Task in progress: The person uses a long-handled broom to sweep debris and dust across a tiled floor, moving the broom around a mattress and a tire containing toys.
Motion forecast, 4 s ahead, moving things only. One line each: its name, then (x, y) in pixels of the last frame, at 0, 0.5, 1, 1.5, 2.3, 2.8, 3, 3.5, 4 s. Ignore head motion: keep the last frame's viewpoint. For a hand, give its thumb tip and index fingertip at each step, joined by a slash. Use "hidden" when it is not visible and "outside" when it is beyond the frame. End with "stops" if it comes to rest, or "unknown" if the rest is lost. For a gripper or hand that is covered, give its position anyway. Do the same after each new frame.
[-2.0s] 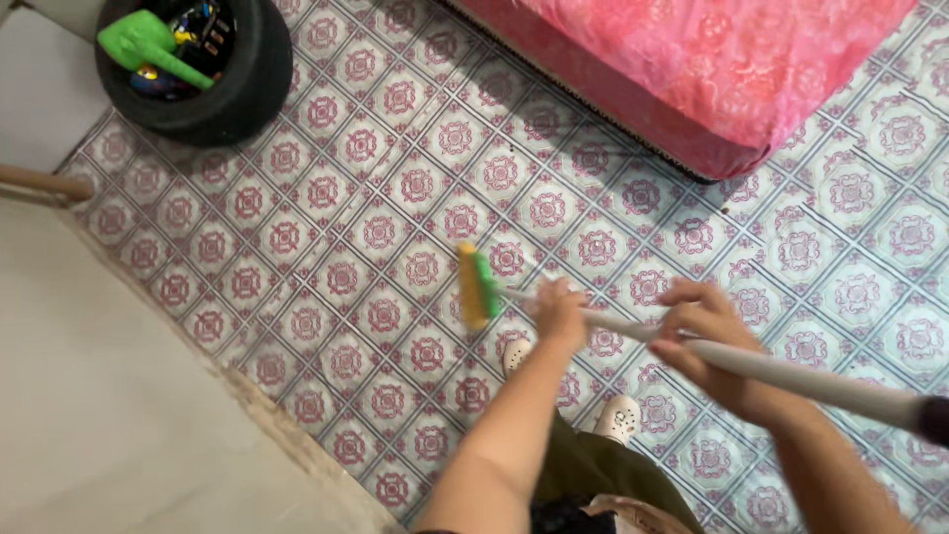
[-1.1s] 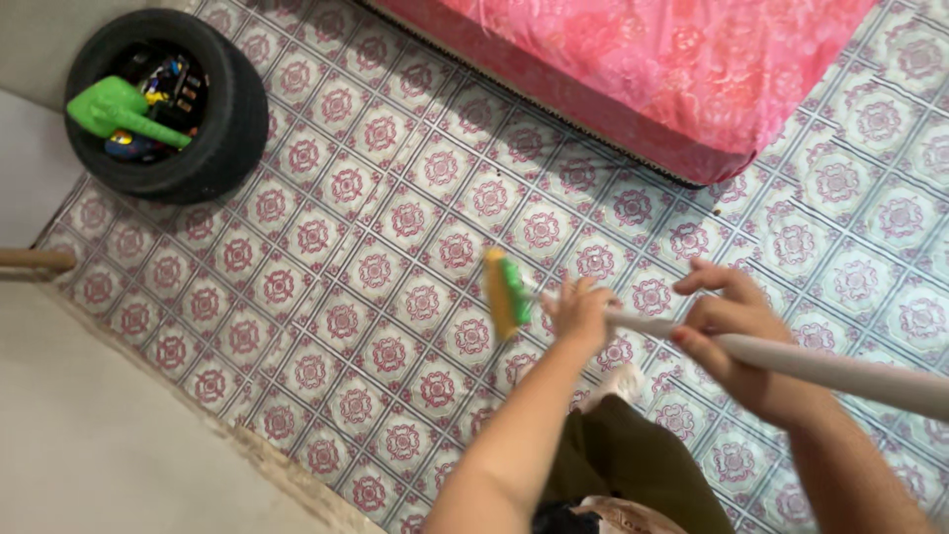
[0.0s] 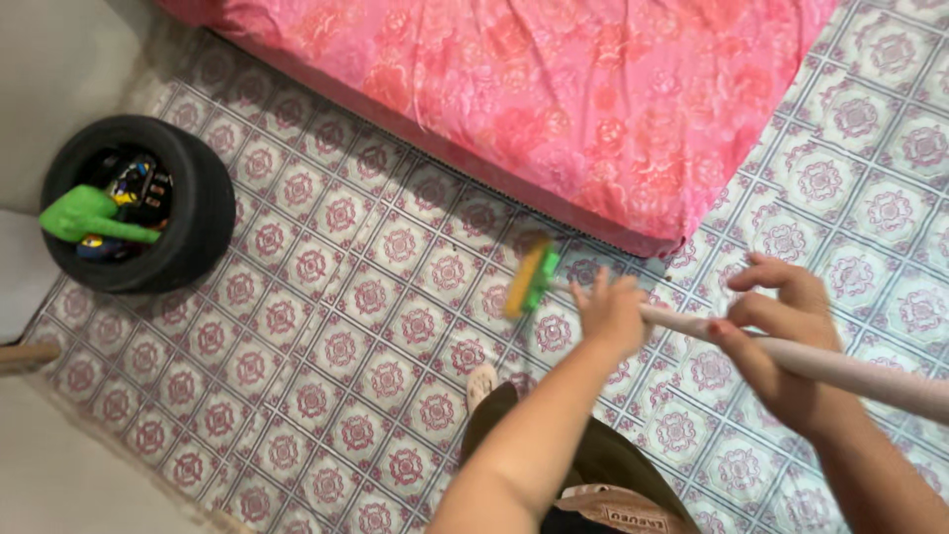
long-handled broom with green and yellow head: (667, 319) (524, 241) (492, 241) (606, 277) (782, 388) (810, 436) (822, 487) (589, 521) outside
left hand: (655, 310)/(643, 305) (511, 245)/(504, 233) (496, 242)/(487, 232) (602, 283)/(591, 276) (742, 373)/(724, 363) (762, 411)/(751, 400) (779, 454)/(765, 436) (562, 512)/(552, 486) outside/(686, 525)
right hand: (707, 332)/(723, 335) (553, 237)/(559, 241) (494, 247)/(501, 244) (636, 286)/(633, 291) (886, 451)/(885, 465) (889, 513)/(894, 523) outside outside outside

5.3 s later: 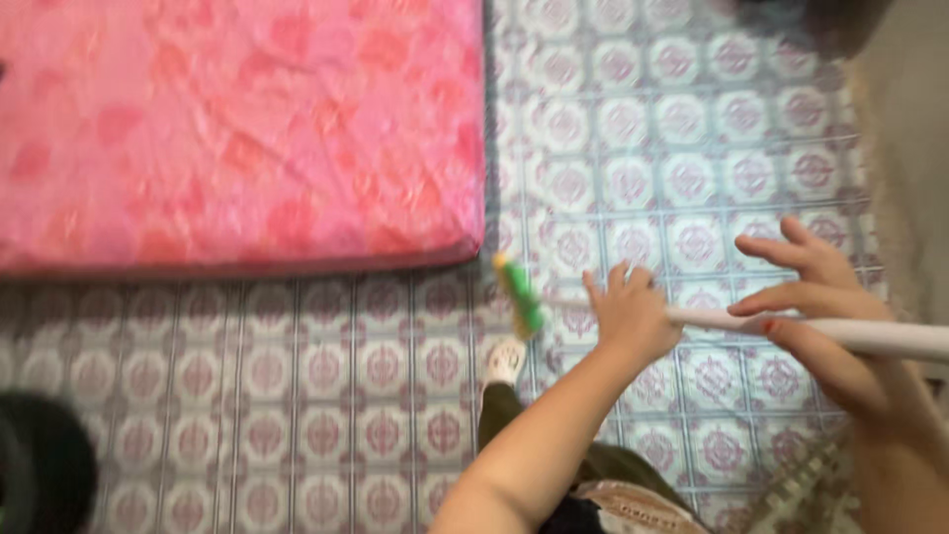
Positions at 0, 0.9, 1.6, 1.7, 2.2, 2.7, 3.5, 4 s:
long-handled broom with green and yellow head: (697, 317) (657, 262) (733, 424) (749, 495) outside outside outside outside
left hand: (672, 320)/(660, 310) (644, 264)/(634, 264) (705, 405)/(697, 394) (710, 475)/(706, 460) outside outside outside outside
right hand: (763, 326)/(741, 318) (704, 266)/(693, 262) (830, 501)/(839, 477) outside outside outside outside outside

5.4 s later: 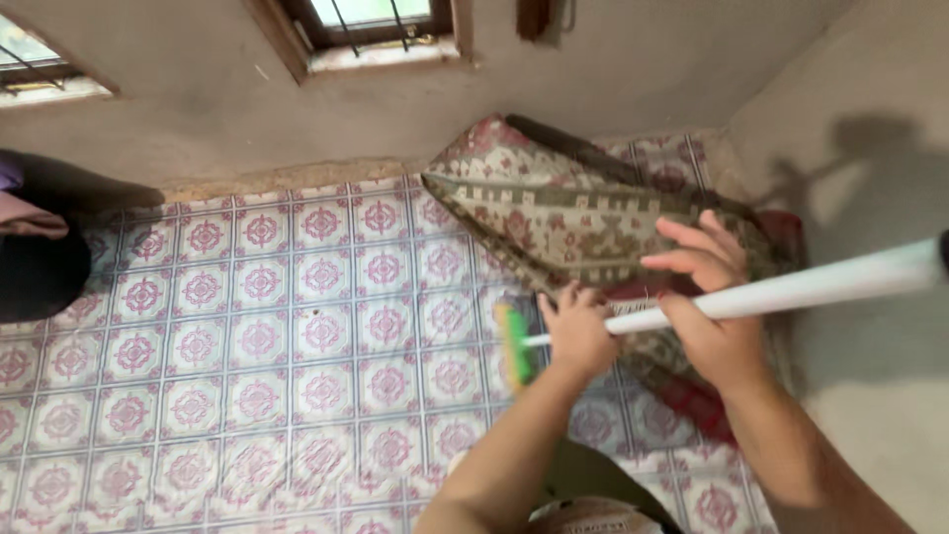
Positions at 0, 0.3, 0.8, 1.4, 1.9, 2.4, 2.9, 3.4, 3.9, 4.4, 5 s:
long-handled broom with green and yellow head: (635, 322) (631, 299) (587, 266) (458, 280) (470, 212) (449, 106) (418, 132) (333, 53) (269, 31) (252, 23) (240, 9)
left hand: (619, 341)/(611, 320) (621, 319)/(614, 297) (561, 281)/(555, 261) (420, 277)/(419, 272) (440, 217)/(439, 210) (419, 102)/(412, 106) (386, 125)/(384, 127) (313, 48)/(307, 52) (248, 22)/(241, 29) (225, 8)/(212, 13) outside
right hand: (663, 300)/(647, 271) (644, 277)/(629, 256) (619, 229)/(605, 209) (437, 236)/(425, 222) (416, 137)/(401, 121) outside (385, 33)/(374, 24) outside outside outside outside

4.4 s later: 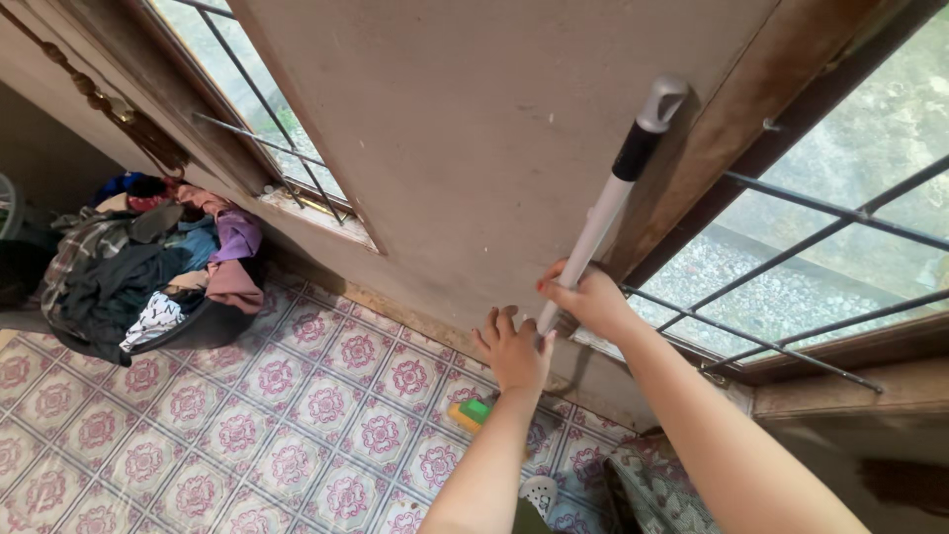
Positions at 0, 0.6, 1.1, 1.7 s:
long-handled broom with green and yellow head: (550, 314) (551, 308) (517, 322) (517, 322)
left hand: (551, 337)/(533, 329) (568, 327)/(538, 295) (664, 494)/(673, 455) outside
right hand: (544, 285)/(548, 279) (570, 326)/(607, 273) (674, 497)/(705, 457) outside

